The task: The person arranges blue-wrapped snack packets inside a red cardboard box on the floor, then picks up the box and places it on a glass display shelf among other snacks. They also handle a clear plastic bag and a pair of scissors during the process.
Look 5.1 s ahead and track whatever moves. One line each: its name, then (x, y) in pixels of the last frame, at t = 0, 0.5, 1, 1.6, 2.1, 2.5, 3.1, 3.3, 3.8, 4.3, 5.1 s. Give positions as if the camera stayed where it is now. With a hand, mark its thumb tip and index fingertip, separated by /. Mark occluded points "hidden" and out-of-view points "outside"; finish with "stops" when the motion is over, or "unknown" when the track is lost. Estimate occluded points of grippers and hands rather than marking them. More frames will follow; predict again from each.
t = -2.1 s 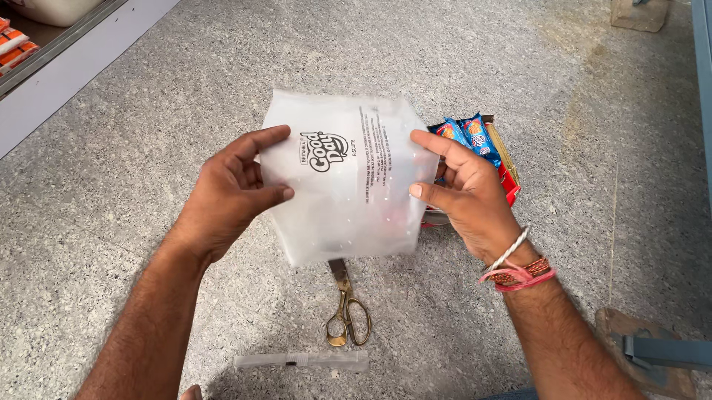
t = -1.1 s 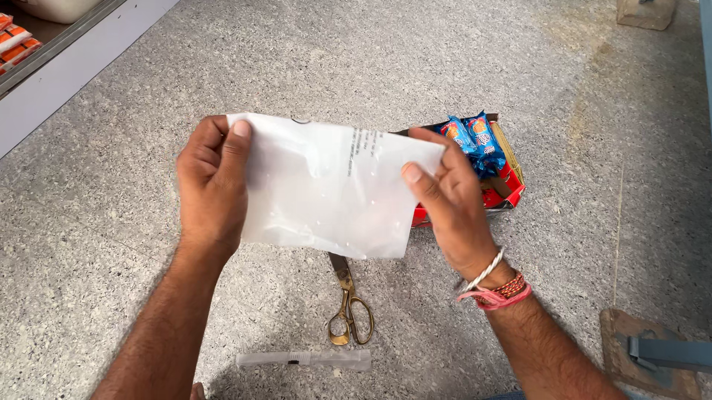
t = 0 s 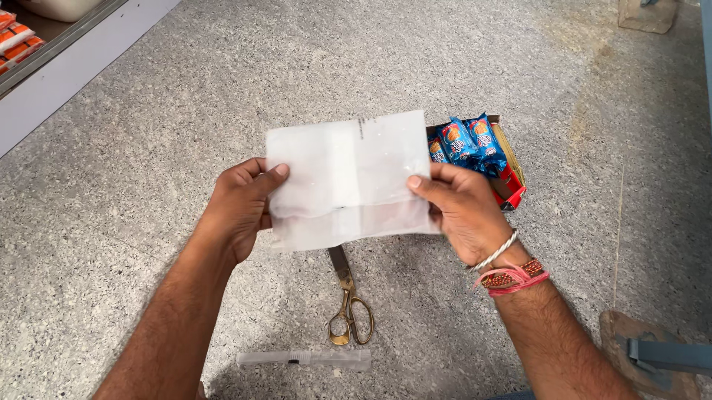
translucent white Good Day plastic bag: (349, 181) (355, 150) (366, 185) (362, 198) (356, 191) (355, 191) (356, 195) (358, 206) (354, 199) (351, 187) (348, 178)
left hand: (284, 167)/(291, 171) (327, 189)/(322, 170) (305, 168)/(314, 180) (323, 202)/(324, 186) (327, 194)/(321, 179) (337, 191)/(336, 173) (326, 191)/(324, 168) (324, 195)/(326, 179) (301, 180)/(284, 186) (288, 154)/(301, 158) (301, 165)/(299, 164)
right hand: (417, 181)/(408, 176) (410, 170)/(395, 163) (399, 200)/(394, 184) (398, 200)/(396, 188) (406, 179)/(422, 161) (379, 198)/(392, 183) (394, 196)/(393, 173) (397, 200)/(392, 177) (437, 162)/(428, 156) (395, 189)/(390, 171) (381, 194)/(369, 192)

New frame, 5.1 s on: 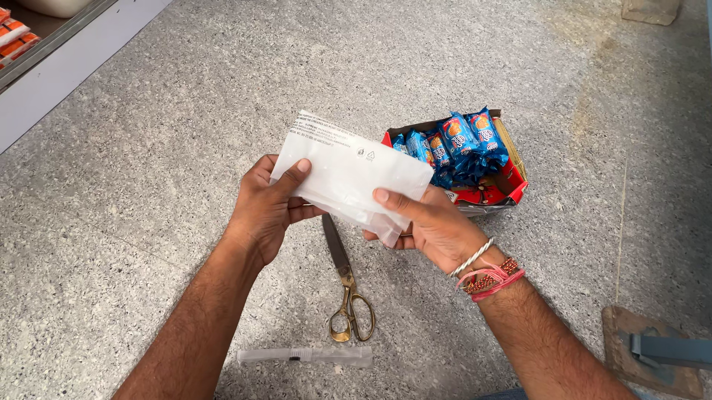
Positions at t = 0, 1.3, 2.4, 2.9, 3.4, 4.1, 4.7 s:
translucent white Good Day plastic bag: (350, 176) (326, 175) (331, 162) (294, 120) (295, 117) (319, 129) (351, 150)
left hand: (304, 162)/(302, 162) (316, 173)/(323, 172) (348, 188)/(339, 177) (326, 171)/(318, 159) (326, 169)/(319, 160) (348, 186)/(343, 167) (355, 195)/(356, 185)
right hand: (383, 193)/(372, 190) (392, 187)/(395, 149) (391, 183)/(386, 190) (373, 231)/(353, 222) (364, 234)/(376, 223) (383, 195)/(377, 179) (386, 193)/(380, 182)

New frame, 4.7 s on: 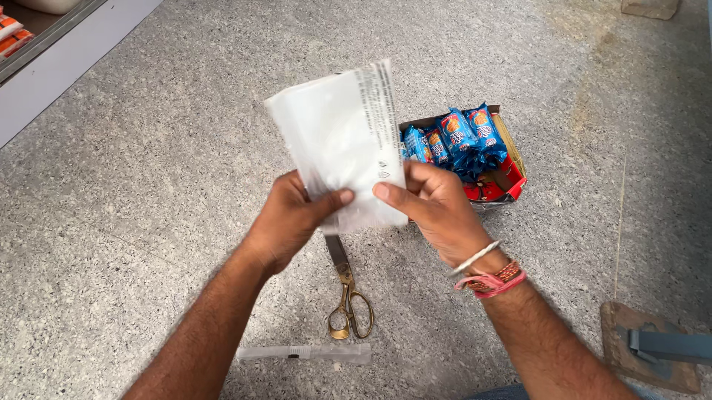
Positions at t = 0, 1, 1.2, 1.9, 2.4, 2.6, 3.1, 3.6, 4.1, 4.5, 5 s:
translucent white Good Day plastic bag: (343, 147) (374, 217) (377, 215) (407, 209) (375, 254) (379, 263) (344, 199) (301, 171) (292, 171) (264, 151) (365, 163)
brass-handled scissors: (346, 280) (346, 280) (346, 280) (346, 280) (346, 280) (346, 280) (346, 280) (346, 280) (339, 281) (351, 262) (342, 221)
left hand: (347, 192)/(349, 183) (368, 242)/(363, 236) (370, 225)/(366, 228) (370, 237)/(362, 234) (355, 187)/(362, 190) (367, 205)/(368, 211) (293, 157)/(299, 168) (253, 155)/(251, 157) (256, 176)/(221, 123) (238, 177)/(239, 144) (339, 190)/(334, 171)
right hand: (379, 190)/(373, 179) (399, 174)/(391, 181) (402, 174)/(395, 176) (442, 161)/(432, 163) (394, 179)/(388, 194) (380, 199)/(384, 208) (382, 205)/(376, 197) (370, 200)/(369, 185) (337, 295)/(348, 244) (347, 265)/(357, 257) (338, 238)/(349, 207)

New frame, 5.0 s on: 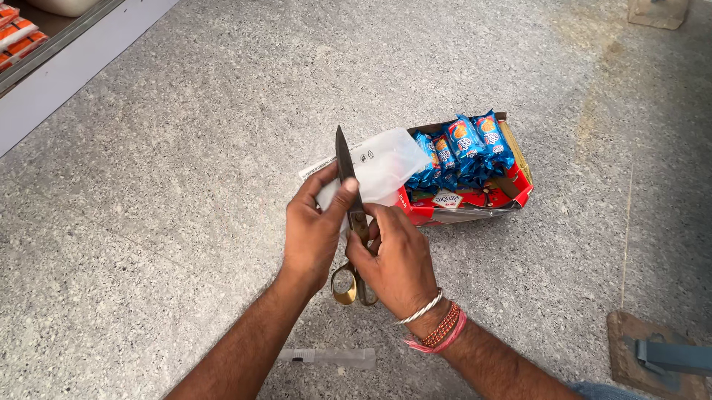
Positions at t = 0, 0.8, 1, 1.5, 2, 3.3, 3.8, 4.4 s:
translucent white Good Day plastic bag: (376, 164) (297, 153) (298, 155) (340, 190) (330, 193) hidden hidden hidden
brass-handled scissors: (357, 220) (290, 205) (288, 208) (323, 235) (315, 238) (352, 269) (327, 272) (294, 272)
narrow clear plastic strip: (317, 357) (299, 348) (331, 296) (320, 151) (298, 232) (342, 263) (335, 268) (305, 252)
red cardboard box of blue snack packets: (458, 170) (458, 170) (458, 170) (458, 170) (458, 170) (422, 163) (409, 170) (406, 152)
left hand: (350, 191)/(345, 172) (279, 176)/(273, 153) (276, 177)/(276, 161) (311, 176)/(319, 198) (295, 184)/(311, 193) (339, 176)/(358, 198) (331, 179)/(350, 186) (287, 141)/(318, 150)
right hand: (349, 238)/(361, 208) (342, 358)/(337, 330) (361, 289)/(361, 286) (356, 227)/(359, 210) (378, 217)/(393, 206) (358, 234)/(367, 228) (374, 220)/(387, 195) (480, 155)/(445, 147)

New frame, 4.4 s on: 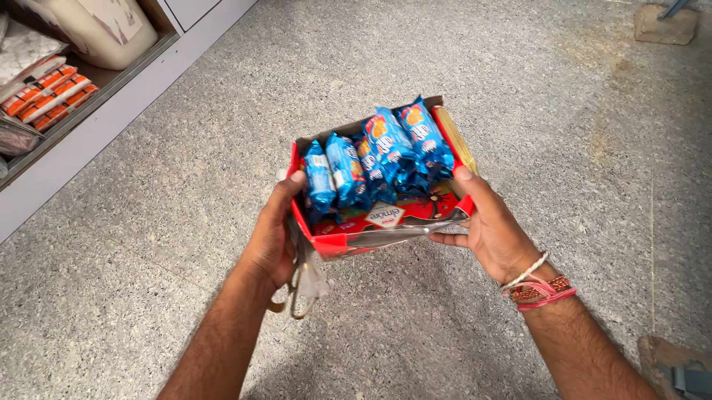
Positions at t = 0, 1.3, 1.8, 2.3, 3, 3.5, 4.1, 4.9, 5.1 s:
brass-handled scissors: (295, 283) hidden (149, 35) hidden hidden hidden hidden hidden hidden
narrow clear plastic strip: (309, 270) outside (211, 58) hidden hidden hidden hidden hidden hidden
red cardboard box of blue snack packets: (382, 178) hidden outside hidden hidden hidden hidden hidden hidden

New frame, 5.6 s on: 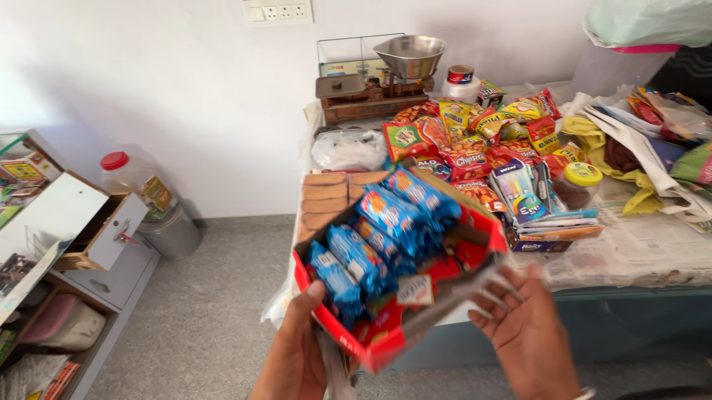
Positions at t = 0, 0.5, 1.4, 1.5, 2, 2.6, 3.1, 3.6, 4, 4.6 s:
translucent white Good Day plastic bag: hidden hidden hidden hidden hidden hidden (682, 152) (662, 132) (670, 115) (682, 116)
brass-handled scissors: hidden (335, 368) (453, 332) (476, 333) (565, 247) (636, 177) outside outside outside (694, 175)
narrow clear plastic strip: (336, 372) (326, 334) (434, 325) (459, 324) (522, 262) (617, 179) (639, 168) (587, 176) (577, 181) (560, 183)
red cardboard box of blue snack packets: (398, 264) (346, 226) (484, 212) (501, 218) (560, 189) (652, 115) (664, 107) (586, 115) (575, 120) (560, 122)
left hand: (315, 285)/(327, 273) (294, 253)/(315, 264) (410, 231)/(435, 236) (436, 225)/(471, 244) (508, 185)/(528, 197) (589, 114)/(606, 122) (610, 109)/(618, 117) (555, 114)/(557, 124) (542, 122)/(546, 131) (527, 122)/(537, 137)
right hand: (531, 276)/(492, 272) (344, 356)/(350, 358) (535, 287)/(519, 278) (541, 284)/(522, 277) (576, 240)/(569, 231) (656, 168)/(655, 154) (692, 150)/(691, 135) (705, 134)/(707, 129) (663, 138)/(671, 121) (621, 203)/(627, 199)

